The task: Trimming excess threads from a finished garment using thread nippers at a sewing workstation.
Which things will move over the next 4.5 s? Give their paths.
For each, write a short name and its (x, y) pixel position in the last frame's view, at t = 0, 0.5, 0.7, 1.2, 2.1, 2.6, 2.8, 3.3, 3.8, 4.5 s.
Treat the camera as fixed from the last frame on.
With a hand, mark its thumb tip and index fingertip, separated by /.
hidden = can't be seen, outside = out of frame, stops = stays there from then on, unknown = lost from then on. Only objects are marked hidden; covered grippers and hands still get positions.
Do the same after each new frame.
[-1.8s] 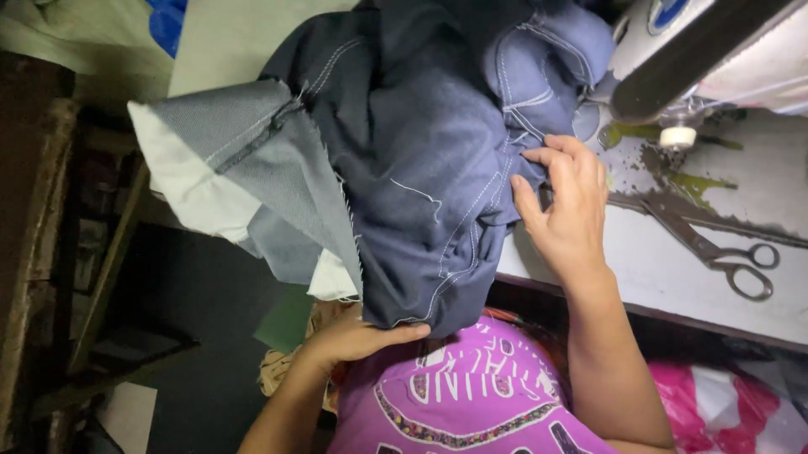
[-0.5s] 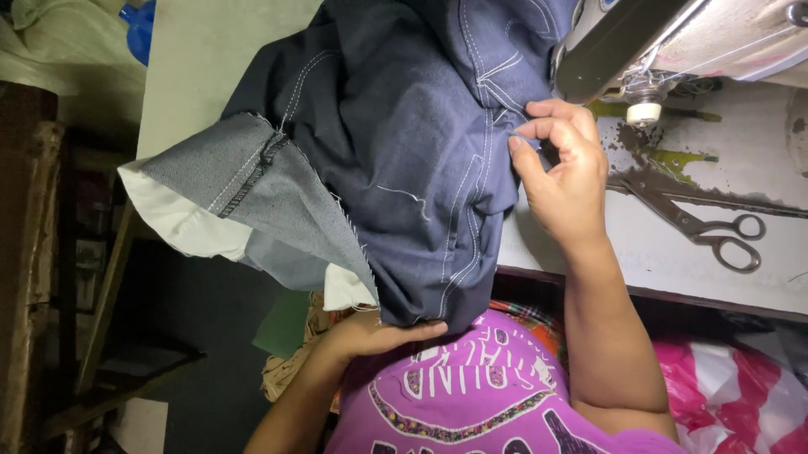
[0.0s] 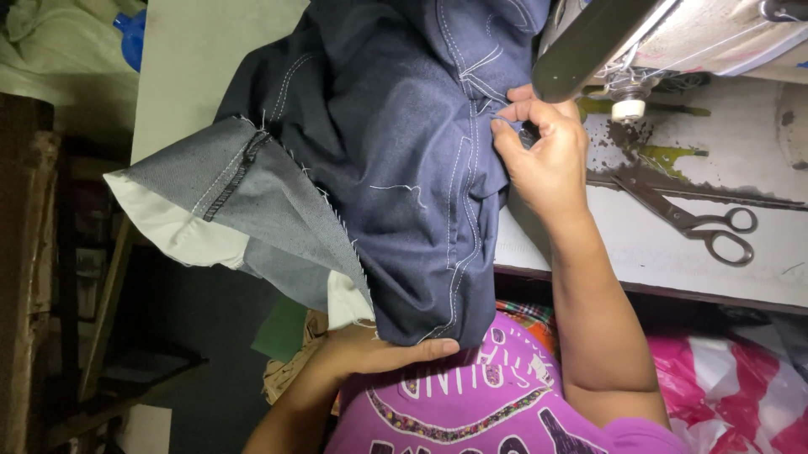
dark blue denim garment: (372, 170) (368, 172) (368, 172) (368, 158) (333, 170) outside (260, 119) (313, 114) (366, 74) (355, 87)
left hand: (451, 349)/(431, 310) (361, 351)/(395, 333) (346, 289)/(442, 254) (400, 280)/(438, 168) (147, 176)/(253, 129) (233, 114)/(246, 59) (365, 265)/(379, 215) (465, 175)/(481, 150) (494, 111)/(509, 88) (485, 119)/(494, 107)
right hand: (500, 124)/(500, 122) (523, 142)/(540, 117) (507, 246)/(515, 236) (470, 236)/(477, 198) (402, 260)/(412, 211) unknown

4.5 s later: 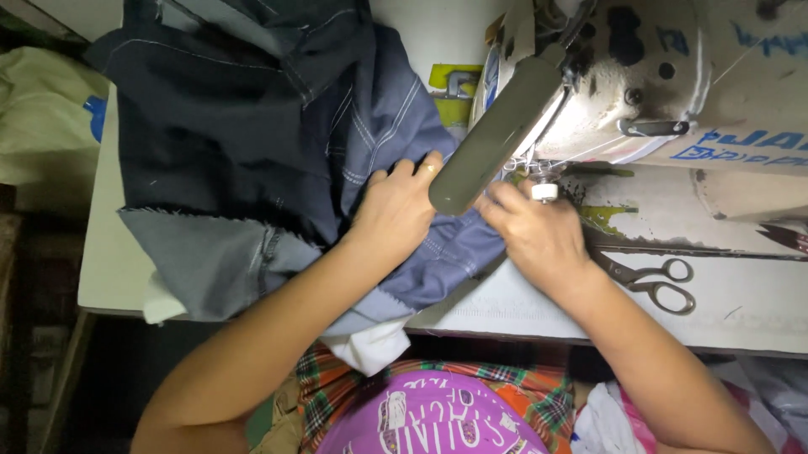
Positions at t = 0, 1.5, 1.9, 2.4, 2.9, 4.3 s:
dark blue denim garment: (303, 170) (381, 175) (384, 162) (380, 155) (420, 164) (431, 177)
left hand: (427, 193)/(434, 181) (403, 192)/(438, 180) (417, 206)/(441, 167) (413, 200)/(438, 166) (370, 228)/(405, 224) (337, 203)/(355, 175)
right hand: (504, 210)/(481, 199) (470, 300)/(458, 265) (490, 210)/(491, 215) (505, 198)/(500, 191) (499, 297)/(499, 234) (480, 303)/(481, 312)

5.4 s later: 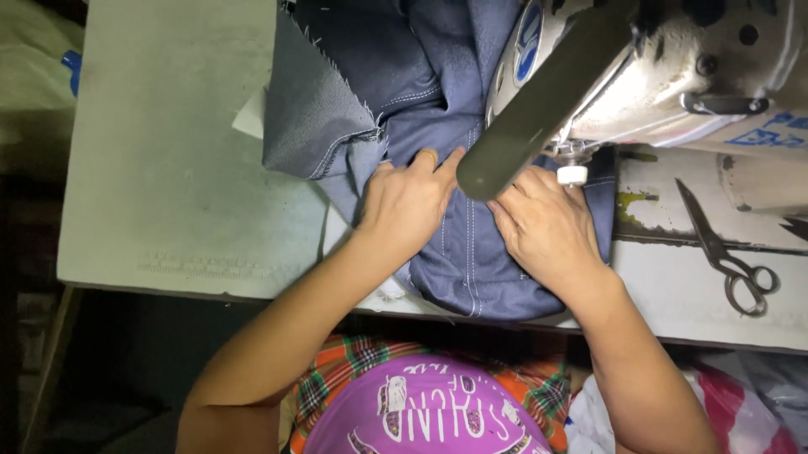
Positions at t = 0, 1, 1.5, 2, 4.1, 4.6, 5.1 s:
dark blue denim garment: (429, 145) (435, 135) (433, 126) (439, 129) (433, 133) stops
left hand: (451, 173)/(460, 158) (464, 159)/(471, 140) (455, 152)/(459, 150) (489, 151)/(488, 136) (459, 181)/(478, 168) (463, 173)/(471, 175) (463, 158)/(470, 163)
right hand: (494, 202)/(494, 193) (490, 178)/(504, 166) (512, 161)/(519, 163) (560, 169)/(557, 174) (761, 249)/(768, 213) (502, 249)/(503, 239) (506, 235)/(509, 229)

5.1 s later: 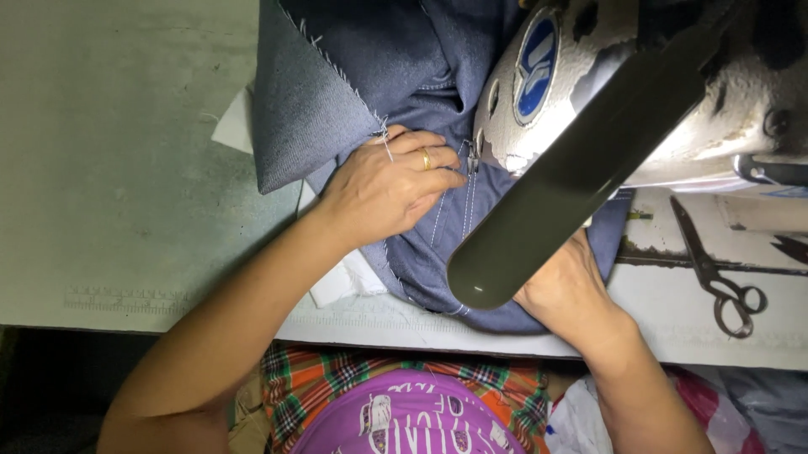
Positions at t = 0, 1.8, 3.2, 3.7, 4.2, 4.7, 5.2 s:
dark blue denim garment: (410, 145) (415, 123) (402, 137) (389, 127) (365, 131) (280, 106) (285, 195)
metal tailor's scissors: (707, 271) (707, 271) (707, 271) (707, 271) (707, 271) (707, 271) (613, 245)
left hand: (447, 184)/(455, 188) (454, 168)/(458, 177) (445, 192)/(427, 133) (417, 188)/(403, 128) (480, 236)/(461, 154) (387, 207)/(385, 127) (429, 221)/(416, 245)

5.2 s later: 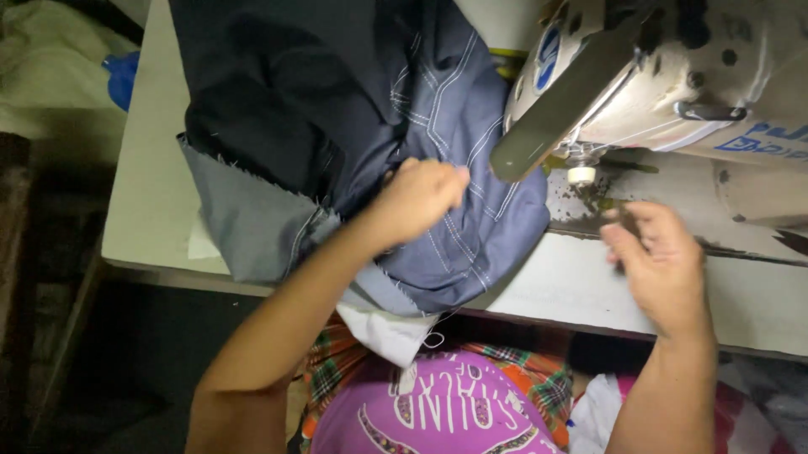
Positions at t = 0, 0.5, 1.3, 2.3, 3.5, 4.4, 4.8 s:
dark blue denim garment: (360, 158) (343, 158) (357, 163) stops
metal tailor's scissors: (621, 227) (512, 212) (501, 226) (494, 216) (495, 218) (485, 228) (481, 225)
left hand: (466, 179)/(454, 205) (429, 118)/(456, 176) (413, 175)/(385, 133) (418, 158)/(413, 140) (420, 157)/(411, 142) (423, 158)/(425, 133) (417, 151)/(425, 117)
right hand: (613, 227)/(618, 212) (445, 203)/(470, 219) (440, 211)/(468, 219) (438, 196)/(452, 200) (439, 198)/(454, 201) (439, 204)/(451, 213) (441, 198)/(448, 207)

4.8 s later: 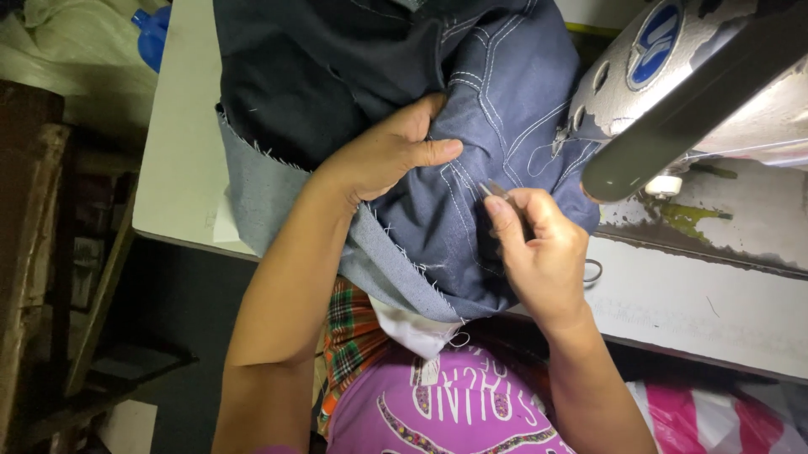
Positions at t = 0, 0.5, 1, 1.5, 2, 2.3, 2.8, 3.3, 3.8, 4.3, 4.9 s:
metal tailor's scissors: (528, 227) (525, 231) (523, 230) (522, 228) (518, 225) (519, 227) (520, 229) (512, 217) (524, 228) (538, 222) (541, 213)
left hand: (470, 145)/(480, 105) (468, 147)/(480, 104) (465, 146)/(477, 101) (462, 146)/(474, 103) (461, 144)/(473, 100) (459, 145)/(471, 102) (459, 145)/(470, 103) (459, 145)/(470, 104) (456, 198)/(446, 116) (440, 191)/(454, 125) (458, 197)/(457, 128)

